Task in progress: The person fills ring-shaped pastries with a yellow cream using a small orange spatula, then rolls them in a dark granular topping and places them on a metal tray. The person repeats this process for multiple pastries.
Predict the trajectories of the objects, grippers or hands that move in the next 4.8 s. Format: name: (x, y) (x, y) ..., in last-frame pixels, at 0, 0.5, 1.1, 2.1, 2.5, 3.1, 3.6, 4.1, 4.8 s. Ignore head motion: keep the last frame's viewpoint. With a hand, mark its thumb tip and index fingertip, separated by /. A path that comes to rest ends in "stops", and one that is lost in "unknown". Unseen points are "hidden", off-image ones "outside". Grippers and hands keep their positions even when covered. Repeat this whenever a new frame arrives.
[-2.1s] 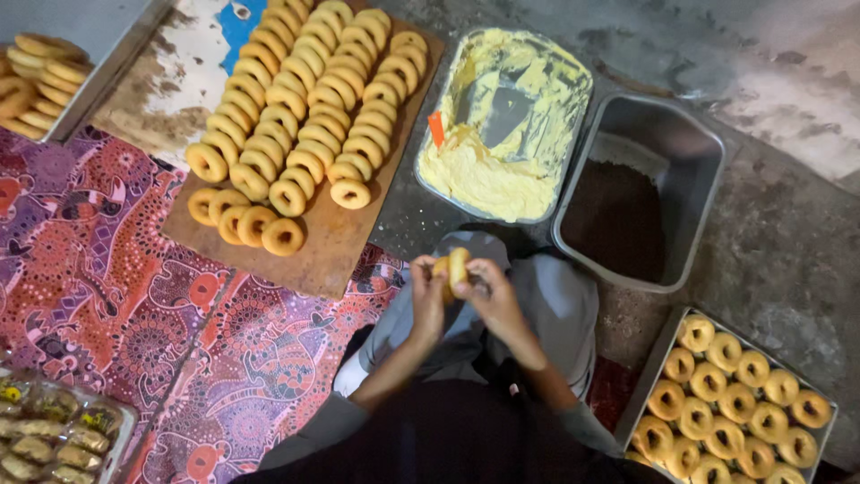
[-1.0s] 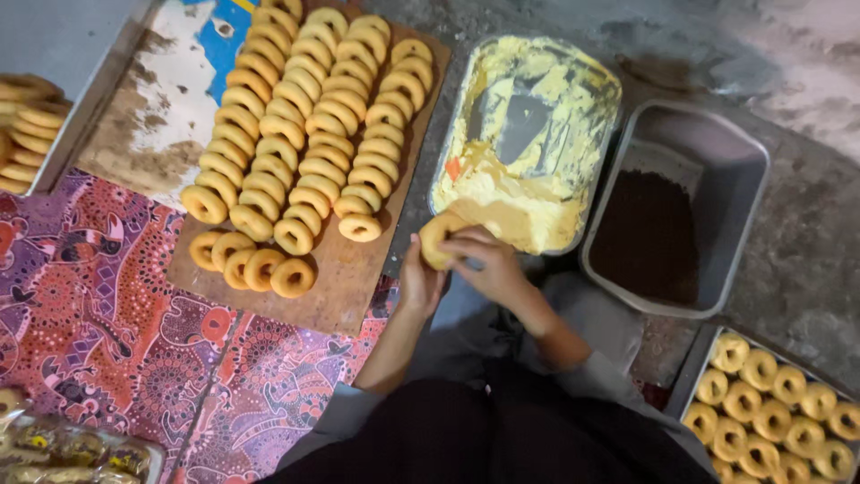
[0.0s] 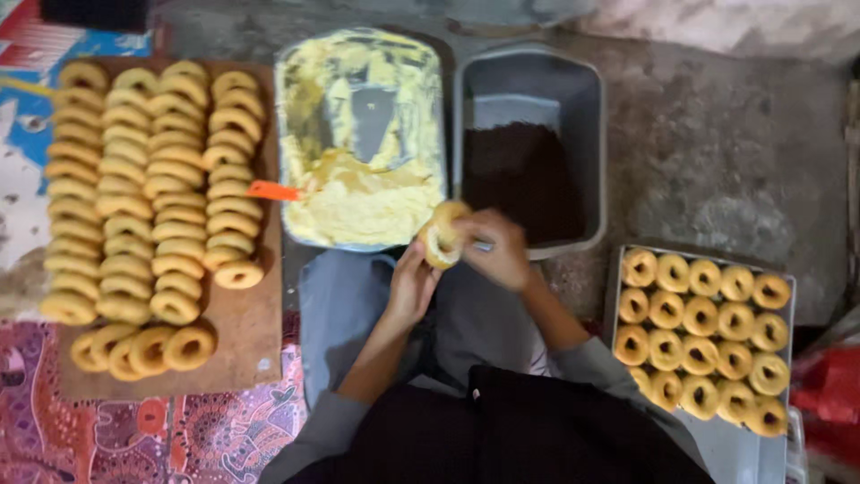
ring-shaped pastry: (437, 247) (500, 185) hidden hidden hidden hidden hidden hidden hidden
ring-shaped pastry: (450, 225) (539, 196) (612, 287) (657, 374) stops
ring-shaped pastry: (228, 257) (228, 257) (228, 257) (228, 257) (228, 257) (283, 316) (307, 307) (320, 289) (322, 275)
ring-shaped pastry: (238, 274) (238, 274) (238, 274) (238, 274) (238, 274) (272, 304) (322, 266) (323, 252) (351, 215)
left hand: (417, 246)/(433, 230) (492, 183)/(493, 184) (521, 216)/(512, 186) (388, 263)/(385, 248) (270, 291)/(247, 294) (269, 308)/(253, 306) (274, 296)/(287, 286) (288, 288)/(312, 269) (291, 278)/(312, 258)
right hand: (472, 232)/(471, 218) (559, 196)/(555, 182) (641, 308)/(649, 294) outside outside (424, 285)/(421, 259) (329, 290)/(318, 269) (325, 284)/(317, 275) (343, 248)/(335, 241)

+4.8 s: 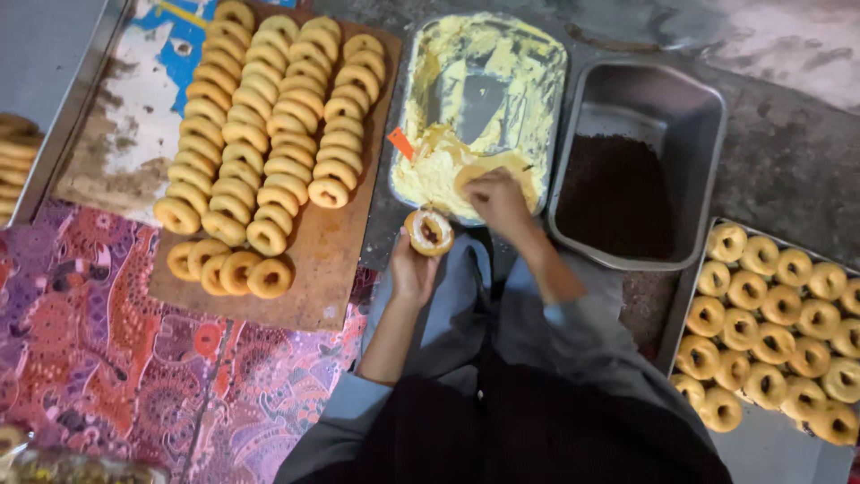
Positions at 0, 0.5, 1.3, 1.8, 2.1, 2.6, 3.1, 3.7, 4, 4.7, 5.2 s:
ring-shaped pastry: (429, 233) (472, 226) (630, 199) hidden hidden hidden hidden hidden hidden hidden hidden
ring-shaped pastry: (474, 181) (518, 219) (618, 195) (768, 345) (761, 426) (748, 417) stops
ring-shaped pastry: (335, 173) (335, 173) (335, 173) (335, 173) (335, 173) (335, 173) (365, 289) (336, 306) (377, 236) (426, 234) (430, 230)
ring-shaped pastry: (328, 192) (328, 192) (328, 192) (328, 192) (328, 192) (328, 192) (481, 286) (528, 300) (483, 197) (444, 198) (479, 176)
left hand: (402, 227)/(423, 214) (446, 228)/(459, 212) (595, 193)/(612, 194) (566, 202)/(569, 179) (347, 244)/(325, 238) (349, 175)/(317, 179) (359, 282)/(357, 264) (347, 279)/(354, 255) (359, 227)/(364, 219) (398, 225)/(423, 215) (407, 238)/(421, 221)
right hand: (461, 210)/(455, 201) (508, 240)/(506, 227) (646, 219)/(656, 207) (780, 347)/(780, 342) (790, 419)/(781, 418) (704, 296)/(746, 301) (478, 288)/(477, 267) (540, 303)/(545, 285) (483, 216)/(486, 195) (449, 219)/(444, 202) (455, 208)/(451, 195)

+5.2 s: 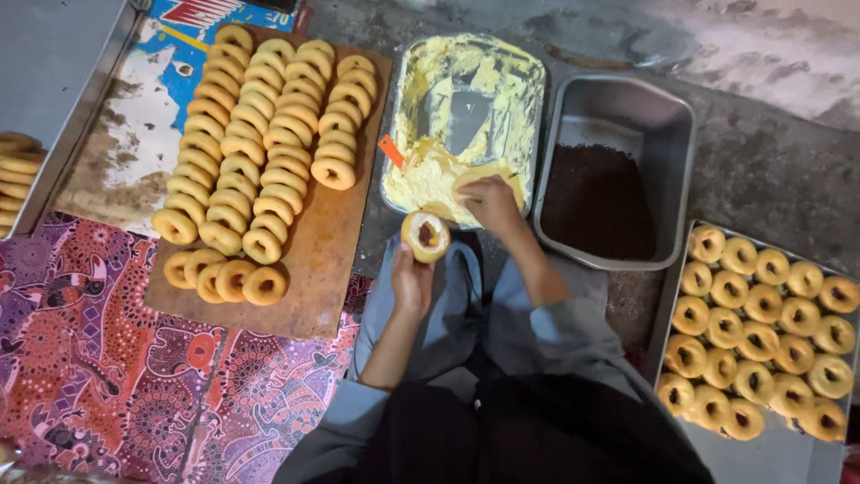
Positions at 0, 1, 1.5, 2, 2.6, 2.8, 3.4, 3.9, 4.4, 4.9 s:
ring-shaped pastry: (426, 237) (600, 198) (600, 211) hidden hidden hidden hidden hidden hidden hidden
ring-shaped pastry: (472, 186) (618, 221) (601, 201) (821, 429) (779, 424) (781, 434) stops
ring-shaped pastry: (335, 155) (335, 155) (335, 155) (335, 155) (335, 155) (335, 155) (428, 287) (393, 234) (400, 232) (419, 224)
ring-shaped pastry: (332, 172) (332, 172) (332, 172) (332, 172) (332, 172) (330, 164) (468, 247) (428, 191) (406, 213) (446, 208)
left hand: (404, 244)/(417, 228) (596, 205)/(588, 203) (588, 198)/(604, 194) (450, 221)/(448, 216) (341, 195)/(300, 185) (352, 158)/(319, 149) (406, 264)/(401, 262) (361, 222)/(387, 214) (381, 229)/(398, 213) (392, 222)/(413, 209)
right hand: (450, 213)/(446, 201) (646, 216)/(641, 212) (650, 205)/(675, 190) outside (802, 413)/(843, 433) (767, 359)/(810, 380) (460, 265)/(470, 243) (423, 211)/(421, 194) (418, 225)/(413, 208) (446, 238)/(445, 218)

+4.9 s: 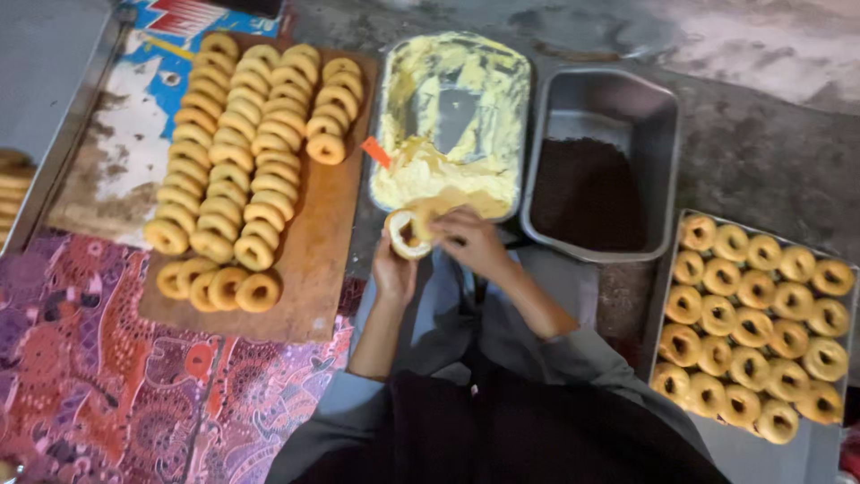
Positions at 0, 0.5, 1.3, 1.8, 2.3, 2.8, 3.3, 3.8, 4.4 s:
ring-shaped pastry: (408, 234) (564, 205) (605, 213) hidden hidden hidden hidden hidden hidden
ring-shaped pastry: (433, 218) (599, 220) (618, 212) (815, 477) (828, 451) (819, 453) stops
ring-shaped pastry: (228, 288) (228, 288) (228, 288) (228, 288) (228, 288) (228, 288) (378, 296) (414, 295) (387, 253)
ring-shaped pastry: (258, 292) (258, 292) (258, 292) (258, 292) (258, 292) (258, 288) (393, 296) (426, 287) (393, 222)
left hand: (381, 233)/(402, 219) (568, 212)/(568, 208) (604, 204)/(607, 205) (516, 226)/(517, 209) (312, 294)/(267, 305) (265, 282)/(225, 286) (393, 303)/(352, 294) (390, 282)/(416, 272) (355, 245)/(382, 232)
right hand: (434, 247)/(432, 228) (615, 222)/(617, 212) (652, 213)/(648, 203) (858, 472)/(846, 471) outside (693, 283)/(711, 280) (424, 347)/(414, 334) (440, 300)/(441, 281) (409, 229)/(403, 216)

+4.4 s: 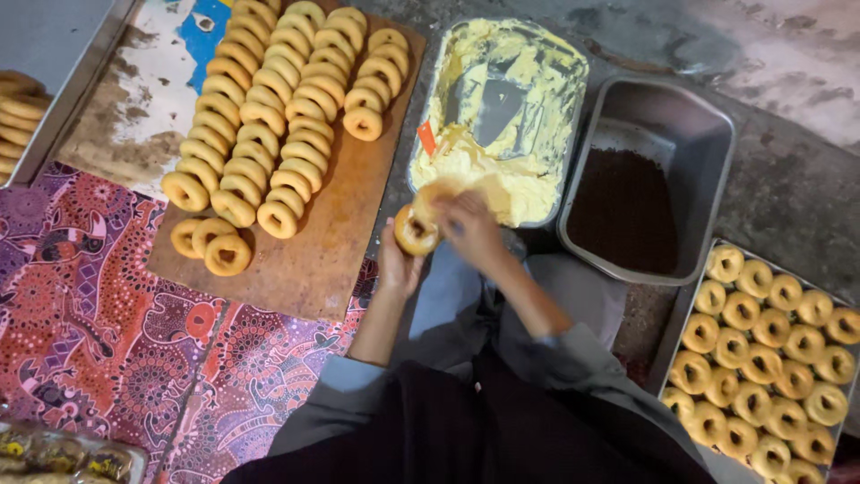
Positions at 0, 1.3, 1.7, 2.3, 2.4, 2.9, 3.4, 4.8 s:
ring-shaped pastry: (415, 230) (614, 213) (602, 216) hidden hidden hidden hidden hidden
ring-shaped pastry: (435, 202) (635, 221) (645, 212) (722, 368) (725, 438) (657, 432) (648, 433) (648, 433)
ring-shaped pastry: (285, 203) (285, 203) (285, 203) (285, 203) (285, 203) (285, 203) (339, 248) (422, 210)
ring-shaped pastry: (277, 219) (277, 219) (277, 219) (277, 219) (277, 219) (277, 219) (343, 236) (446, 185)
left hand: (387, 219)/(415, 209) (614, 221)/(609, 211) (589, 206)/(604, 208) (579, 231)/(583, 208) (503, 221)/(503, 209) (343, 235)/(304, 230) (337, 246)/(320, 237) (397, 204)/(420, 196)
right hand: (449, 211)/(445, 196) (655, 226)/(657, 217) (660, 234)/(670, 215) (744, 382)/(738, 363) (747, 451)/(750, 445) (669, 429)/(677, 440) (571, 316)/(579, 303) (447, 213)/(442, 198)

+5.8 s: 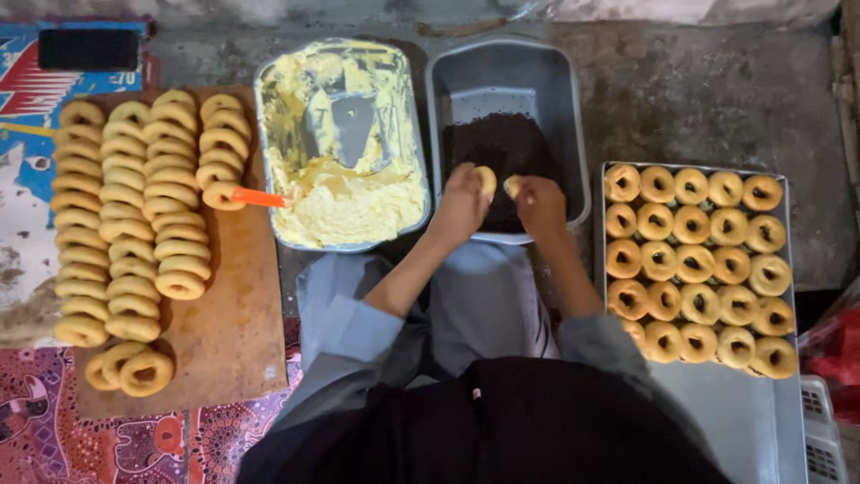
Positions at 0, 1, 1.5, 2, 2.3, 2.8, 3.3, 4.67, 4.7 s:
ring-shaped pastry: (515, 187) (695, 321) (663, 389) (649, 384) stops
ring-shaped pastry: (184, 268) (184, 268) (184, 268) (184, 268) (276, 291) (311, 289) (310, 281) (478, 196) (484, 189)
ring-shaped pastry: (180, 284) (180, 284) (180, 284) (181, 277) (285, 278) (305, 262) (294, 270) (516, 192) (522, 186)
left hand: (481, 193)/(475, 188) (436, 209)/(441, 192) (237, 354)/(235, 352) (201, 265)/(163, 276) (282, 306)/(244, 307) (278, 281)/(290, 280) (271, 275)/(296, 258) (482, 210)/(471, 206) (485, 207)/(475, 201)
right hand: (524, 188)/(522, 182) (695, 325)/(695, 314) (651, 345)/(647, 351) (600, 264)/(638, 266) (374, 288)/(372, 265) (310, 293)/(299, 280) (303, 267)/(294, 258) (528, 193)/(526, 185) (535, 191)/(531, 183)

